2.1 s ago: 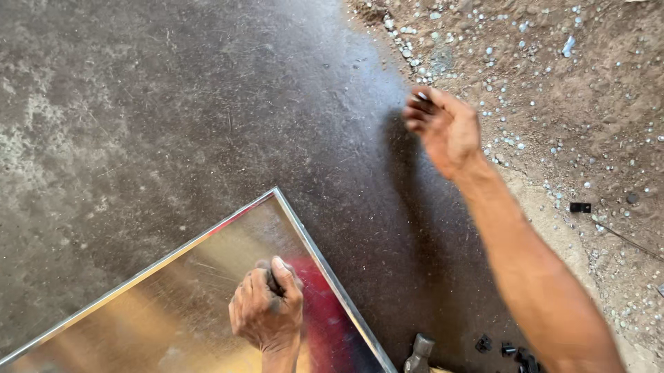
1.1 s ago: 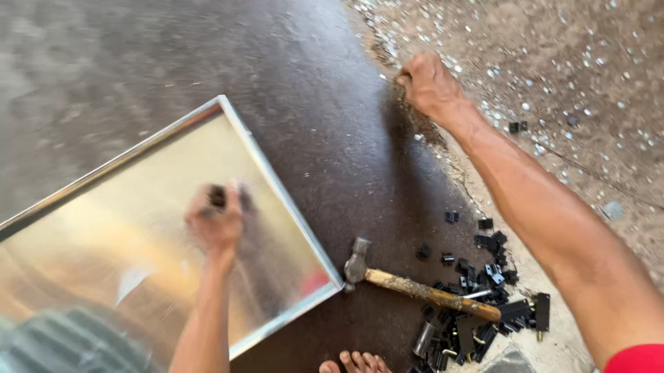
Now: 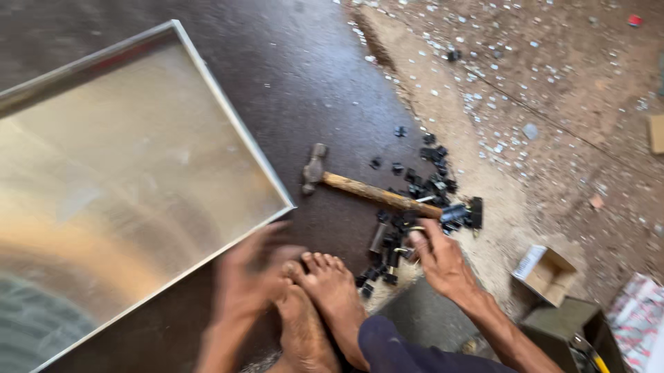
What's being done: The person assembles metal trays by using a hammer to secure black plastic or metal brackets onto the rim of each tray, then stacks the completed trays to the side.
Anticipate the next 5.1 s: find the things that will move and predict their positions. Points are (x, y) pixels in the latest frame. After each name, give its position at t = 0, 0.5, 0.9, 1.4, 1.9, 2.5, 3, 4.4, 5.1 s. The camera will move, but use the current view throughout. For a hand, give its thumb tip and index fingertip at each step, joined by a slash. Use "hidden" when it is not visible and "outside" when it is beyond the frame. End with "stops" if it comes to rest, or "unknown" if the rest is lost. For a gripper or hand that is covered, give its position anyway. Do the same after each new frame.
shiny metal tray: (109, 192) (109, 192) (109, 192) (80, 274) (25, 218) stops
wooden-handled ball-peen hammer: (363, 190) (363, 190) (363, 190) (363, 190) (363, 190) (363, 190) (353, 202) (363, 92) (415, 79)
black latch bracket with brass pin: (413, 228) (204, 223) (182, 246) (146, 170) (130, 114) (136, 99) (146, 106) (113, 74) (113, 74)
thin silver punch: (423, 199) (423, 199) (423, 199) (423, 199) (423, 199) (423, 199) (423, 199) (423, 199) (302, 150)
left hand: (298, 257)/(286, 223) (211, 230)/(193, 213) (195, 259)/(175, 241) (156, 182)/(152, 175) (152, 136)/(140, 120) (161, 122)/(147, 109) (172, 125)/(158, 120) (284, 179)/(288, 176) (341, 178)/(345, 164)
right hand: (407, 236)/(407, 227) (353, 118)/(358, 112) (267, 203)/(268, 194) (247, 210)/(243, 202) (173, 100)/(172, 94) (178, 113)/(191, 111) (347, 211)/(358, 189) (362, 136)/(369, 161) (406, 129)/(407, 151)

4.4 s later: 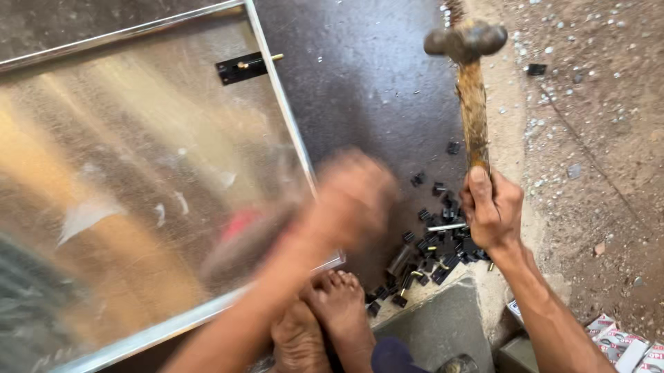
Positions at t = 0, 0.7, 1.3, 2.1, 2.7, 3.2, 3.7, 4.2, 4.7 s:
wooden-handled ball-peen hammer: (472, 104) (533, 104) (441, 131) (341, 65) (442, 105) (446, 135) (400, 134) (577, 84) (598, 68)
thin silver punch: (446, 227) (358, 146) (233, 31) (237, 32) (332, 67) (399, 78) stops
thick dark steel punch: (400, 260) (400, 260) (400, 260) (400, 260) (400, 260) (375, 180) (248, 3) (260, 6) outside
left hand: (371, 197)/(377, 195) (427, 205)/(437, 192) (247, 52)/(251, 34) (244, 46)/(243, 27) (315, 94)/(328, 75) (396, 200)/(389, 185) (252, 14)/outside (244, 12)/outside (247, 6)/outside
right hand: (478, 174)/(467, 198) (524, 175)/(507, 194) (458, 189)/(452, 211) (382, 128)/(396, 155) (467, 174)/(459, 199) (462, 185)/(456, 212) (426, 189)/(422, 216) (465, 126)/(440, 138) (416, 96)/(402, 111)

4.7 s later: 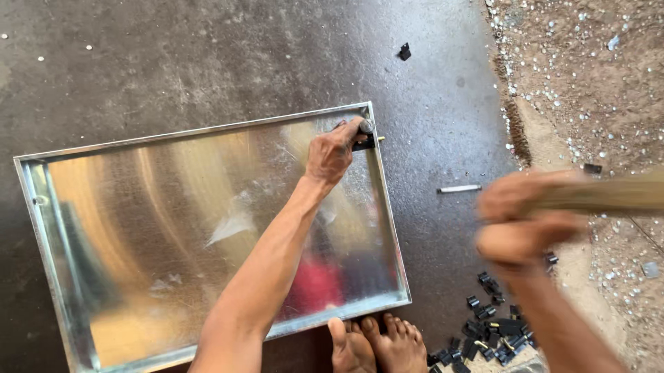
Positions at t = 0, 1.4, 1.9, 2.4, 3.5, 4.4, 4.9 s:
shiny metal tray: (218, 236) (229, 255) (216, 254) (239, 253) stops
wooden-handled ball-peen hammer: (607, 195) (521, 325) (493, 300) (473, 282) (397, 207) (415, 193) (466, 179)
thick dark steel punch: (365, 127) hidden hidden (440, 225) stops
left hand: (355, 132)/(360, 118) outside/(298, 370) (303, 372)/outside (324, 343)/(317, 343) (354, 155)/(327, 126) (351, 156)/(325, 125) (353, 156)/(328, 119)
right hand: (474, 199)/(462, 209) (426, 241)/(423, 231) (412, 230)/(417, 210) (483, 316)/(502, 295) (429, 256)/(428, 278) (434, 251)/(430, 271) (449, 255)/(438, 267)

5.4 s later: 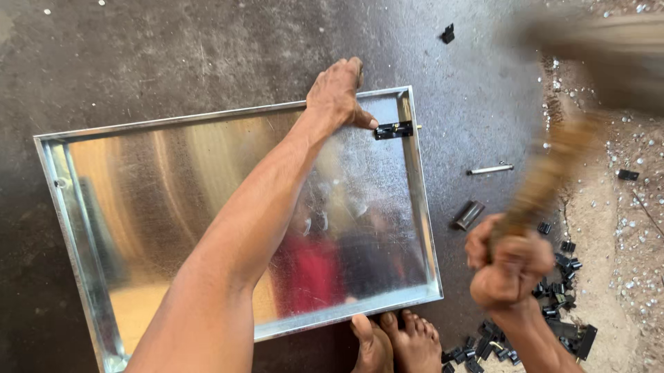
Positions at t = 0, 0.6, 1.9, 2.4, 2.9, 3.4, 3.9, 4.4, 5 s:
shiny metal tray: (247, 228) (247, 228) (247, 228) (247, 228) (263, 283) outside (232, 284) (280, 238) (280, 238)
wooden-handled ball-peen hammer: (555, 161) (414, 183) (592, 191) (508, 247) (495, 263) (502, 274) stops
black latch bracket with brass pin: hidden hidden hidden hidden hidden hidden hidden (532, 297) (502, 306)
left hand: (376, 126)/(354, 84) (376, 123)/(354, 76) (379, 117)/(357, 68) (394, 104)/(371, 86) (348, 354)/(335, 346) unknown
right hand: (493, 244)/(471, 253) (444, 222)/(441, 232) (483, 219)/(463, 232) (519, 293)/(515, 305) (496, 307)/(501, 295) (585, 362)/(576, 301) (305, 349)/(294, 349) (521, 296)/(522, 285) (522, 309)/(517, 297)

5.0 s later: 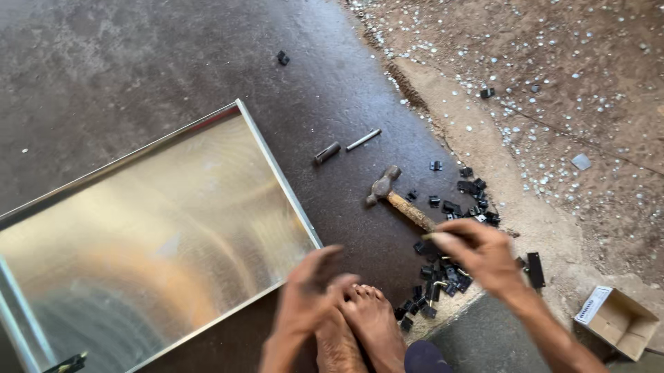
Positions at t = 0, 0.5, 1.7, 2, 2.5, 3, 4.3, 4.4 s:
wooden-handled ball-peen hammer: (413, 212) (413, 212) (413, 212) (413, 212) (413, 212) (413, 212) (434, 215) (420, 229)
black latch bracket with brass pin: (428, 247) (283, 241) (285, 252) (295, 238) (297, 238) (297, 235) (312, 231) (314, 229)
left hand: (348, 282)/(335, 250) (282, 264)/(270, 238) (279, 264)/(273, 250) (290, 248)/(288, 238) (297, 246)/(289, 235) (298, 245)/(290, 236) (317, 241)/(305, 232) (312, 238)/(304, 233)
right hand: (443, 240)/(439, 233) (378, 136)/(380, 123) (326, 232)/(323, 227) (323, 243)/(322, 237) (320, 216)/(313, 208) (317, 242)/(322, 230) (459, 260)/(463, 250) (433, 272)/(435, 278)

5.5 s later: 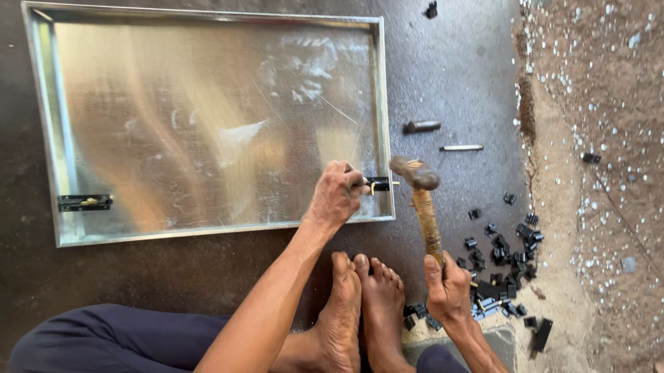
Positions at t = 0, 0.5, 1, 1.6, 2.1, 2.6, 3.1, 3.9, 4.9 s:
wooden-handled ball-peen hammer: (426, 218) (448, 231) (483, 244) (466, 236) (467, 247) (628, 258) (434, 222) (431, 285) (427, 239)
black latch bracket with brass pin: (377, 184) (381, 185) (393, 179) stops
thin silver punch: (462, 148) (462, 148) (462, 148) (391, 102) (383, 167) (383, 166) (381, 168) (480, 207) (480, 207)
thick dark steel punch: (421, 126) (421, 126) (421, 126) (421, 126) (421, 126) (421, 126) (421, 126) (428, 109) (372, 115)
left hand: (368, 188)/(363, 184) (369, 189)/(364, 184) (422, 166)/(419, 160) (413, 126)/(418, 111) (385, 172)/(389, 162) (383, 171)/(391, 161) (378, 174)/(391, 165) (424, 119)/(423, 113) (374, 122)/(377, 104)
right hand: (429, 256)/(431, 268) (454, 268)/(458, 279) (459, 246)/(470, 234) (486, 284)/(503, 274) (478, 298)/(476, 316) (527, 284)/(502, 273) (460, 277)/(455, 280) (451, 337)/(444, 342) (440, 290)/(436, 310)

